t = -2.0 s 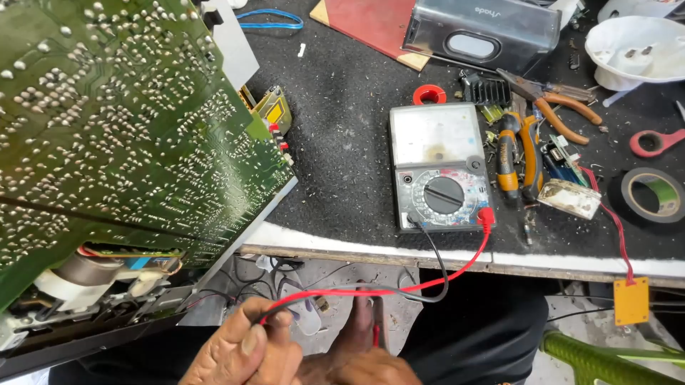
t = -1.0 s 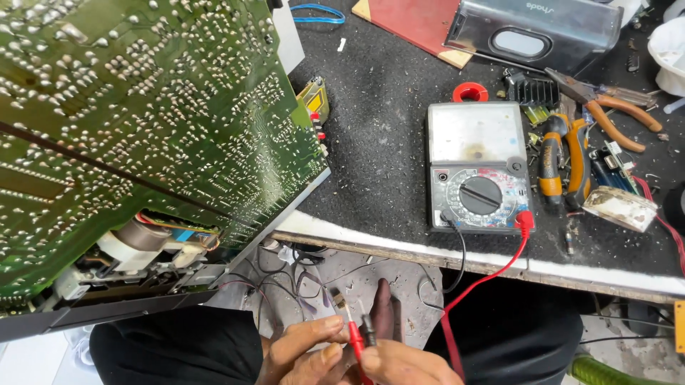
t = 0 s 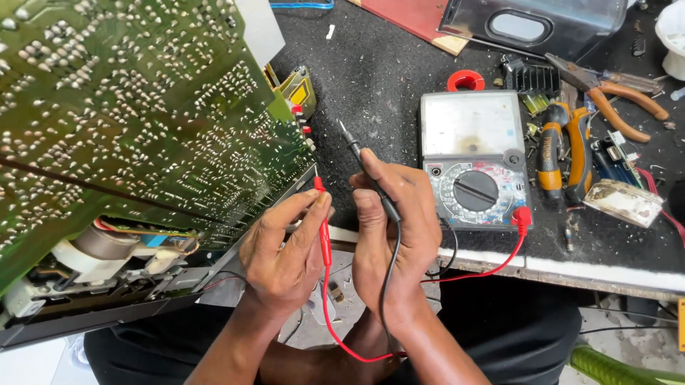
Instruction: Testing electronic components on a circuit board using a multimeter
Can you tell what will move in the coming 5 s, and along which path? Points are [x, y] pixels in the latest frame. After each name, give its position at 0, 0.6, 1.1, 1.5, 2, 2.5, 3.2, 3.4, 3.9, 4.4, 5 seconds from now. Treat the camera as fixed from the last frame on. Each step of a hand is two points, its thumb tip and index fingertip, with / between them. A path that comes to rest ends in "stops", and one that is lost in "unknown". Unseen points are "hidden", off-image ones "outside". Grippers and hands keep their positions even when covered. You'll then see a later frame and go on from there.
red multimeter probe: [323, 222] [331, 200] [341, 188] [353, 189] [352, 207] [361, 207] [348, 212] [347, 216] [352, 222] stops
black multimeter probe: [372, 178] [372, 180] [337, 212] [342, 216] [332, 222] [335, 220] [329, 216] [330, 213] [330, 221] stops
left hand: [323, 212]/[326, 195] [324, 199]/[337, 178] [328, 218]/[325, 215] [334, 220]/[334, 212] [335, 214]/[324, 218] [335, 218]/[344, 198] [338, 227]/[337, 189] [340, 229]/[337, 191] [340, 223]/[337, 193] stops
right hand: [369, 190]/[366, 158] [367, 190]/[364, 170] [335, 221]/[330, 191] [340, 226]/[340, 194] [336, 248]/[337, 197] [378, 218]/[352, 198] [338, 224]/[343, 197] [335, 227]/[339, 199] [344, 223]/[339, 202] stops

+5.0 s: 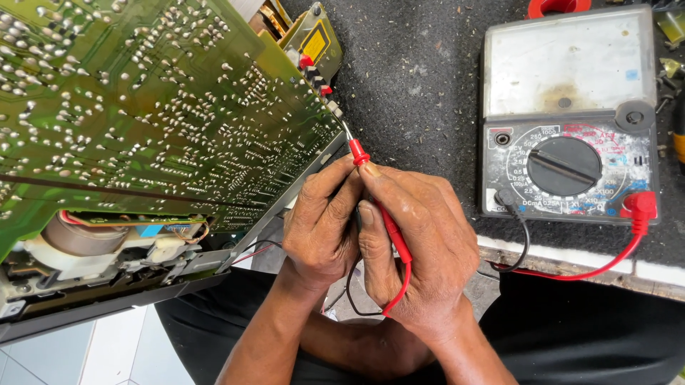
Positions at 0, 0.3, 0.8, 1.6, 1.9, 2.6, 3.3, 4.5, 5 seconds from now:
red multimeter probe: [380, 203] [380, 203] [381, 204] [382, 202] [379, 202] [379, 203] [404, 194] stops
black multimeter probe: [355, 205] [357, 205] [356, 205] [357, 206] [356, 206] [354, 206] [358, 190] [359, 175] [357, 176]
left hand: [363, 205]/[362, 171] [364, 205]/[363, 170] [364, 204]/[364, 169] [367, 206]/[363, 172] [366, 204]/[363, 171] [366, 204]/[362, 171] [371, 207]/[366, 171] [368, 183]/[365, 150] [370, 181]/[366, 151]
right hand: [370, 207]/[368, 179] [372, 207]/[367, 180] [371, 207]/[365, 179] [371, 206]/[372, 180] [367, 207]/[368, 184] [367, 208]/[365, 184] [396, 200]/[398, 174] [398, 198]/[394, 174] [393, 201]/[392, 175]

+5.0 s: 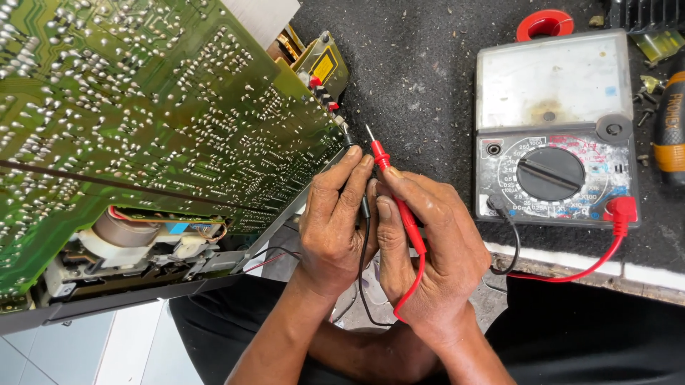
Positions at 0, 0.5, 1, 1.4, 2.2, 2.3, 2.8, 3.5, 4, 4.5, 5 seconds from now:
red multimeter probe: [398, 198] [383, 182] [359, 170] [350, 177] [344, 168] [344, 168] [343, 165] [344, 163] [350, 172] [410, 146] [353, 166]
black multimeter probe: [360, 182] [354, 177] [346, 139] [344, 140] hidden hidden hidden hidden hidden [347, 186] hidden
left hand: [372, 186]/[368, 159] [371, 196]/[367, 163] [356, 192]/[357, 177] [352, 193]/[354, 184] [352, 191]/[354, 184] [355, 192]/[352, 180] [351, 190]/[350, 175] [358, 187]/[351, 173] [361, 198]/[356, 182] [358, 191]/[355, 166] [358, 192]/[355, 174]
right hand: [389, 201]/[388, 179] [375, 186]/[378, 158] [355, 172]/[349, 154] [344, 178]/[337, 157] [338, 176]/[336, 151] [338, 174]/[336, 150] [337, 174]/[333, 151] [338, 174]/[332, 148] [346, 180]/[340, 156] [410, 159]/[420, 124] [351, 171]/[344, 148]

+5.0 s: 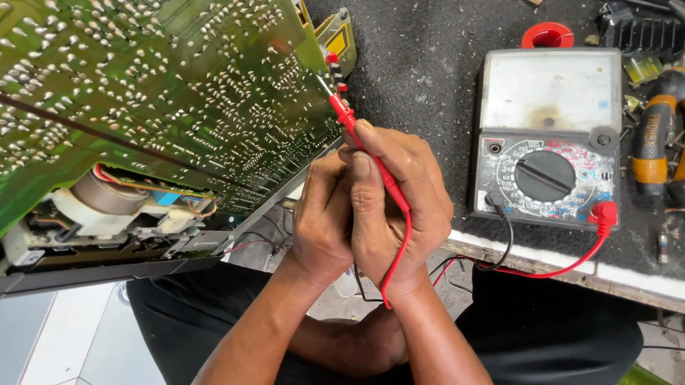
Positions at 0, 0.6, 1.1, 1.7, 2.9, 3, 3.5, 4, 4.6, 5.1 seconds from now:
red multimeter probe: [369, 153] [354, 154] stops
left hand: [365, 181]/[362, 163] [364, 180]/[362, 166] [362, 178]/[356, 169] [361, 174]/[358, 168] stops
right hand: [367, 158]/[362, 133] [351, 160]/[345, 139] stops

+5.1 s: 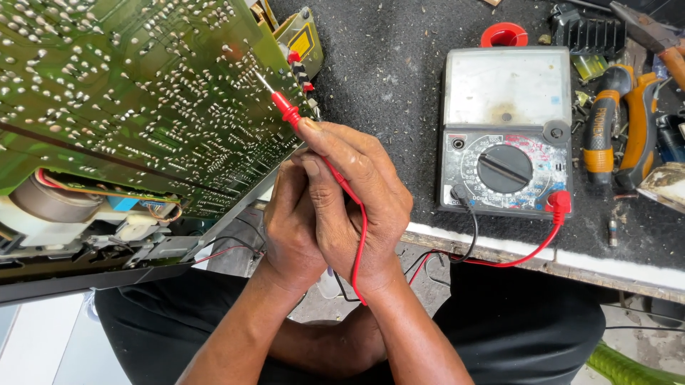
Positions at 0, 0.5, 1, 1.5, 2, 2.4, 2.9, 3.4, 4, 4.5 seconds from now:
red multimeter probe: [318, 149] [317, 148] [316, 146] [394, 142] [544, 147] [540, 148] [549, 156] [551, 154] [537, 138] [540, 140]
black multimeter probe: hidden hidden hidden [330, 175] [331, 171] [336, 170] [330, 169] [329, 176] [245, 302] [218, 316]
left hand: [324, 172]/[324, 165] [323, 171]/[324, 163] [327, 169]/[321, 159] [341, 173]/[338, 148] [341, 167]/[340, 146] [336, 164]/[344, 138] [339, 158]/[339, 140] [341, 172]/[336, 152] [253, 312]/[258, 290] [231, 325]/[236, 302]
right hand: [315, 156]/[307, 133] [315, 156]/[307, 132] [317, 158]/[308, 132] [379, 164]/[371, 124] [481, 154]/[502, 139] [481, 151]/[494, 143] [476, 152]/[507, 159] [482, 149]/[516, 163] [472, 131]/[496, 144] [482, 134]/[499, 149]

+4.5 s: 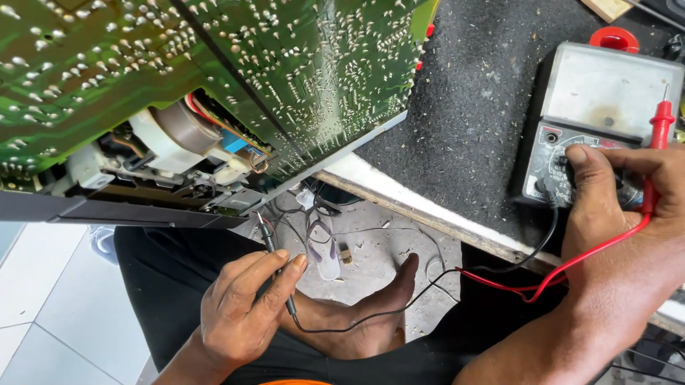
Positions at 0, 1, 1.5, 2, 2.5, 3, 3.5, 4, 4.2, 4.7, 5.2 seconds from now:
red multimeter probe: [655, 160] [658, 159] [663, 157] [665, 157] outside [509, 147] [486, 145] [470, 129] [464, 125] [465, 131] [467, 131]
black multimeter probe: [278, 271] [275, 256] [275, 251] [270, 248] [274, 246] [276, 245] [271, 244] [273, 245] stops
left hand: [288, 282]/[298, 260] [279, 306]/[290, 246] [283, 253]/[248, 251] [273, 242]/[273, 222] [276, 239]/[278, 227] [277, 239]/[278, 229] [272, 240]/[266, 220] [271, 241]/[263, 219] [272, 240]/[267, 228] [271, 240]/[261, 213] [271, 241]/[258, 205]
right hand: [584, 143]/[604, 162] [586, 146]/[604, 162] [587, 145]/[609, 161] [584, 147]/[612, 148] outside [505, 154]/[514, 110] [475, 131]/[487, 121] [457, 130]/[470, 102] [452, 128]/[465, 99] [452, 131]/[462, 110] [452, 131]/[463, 111]

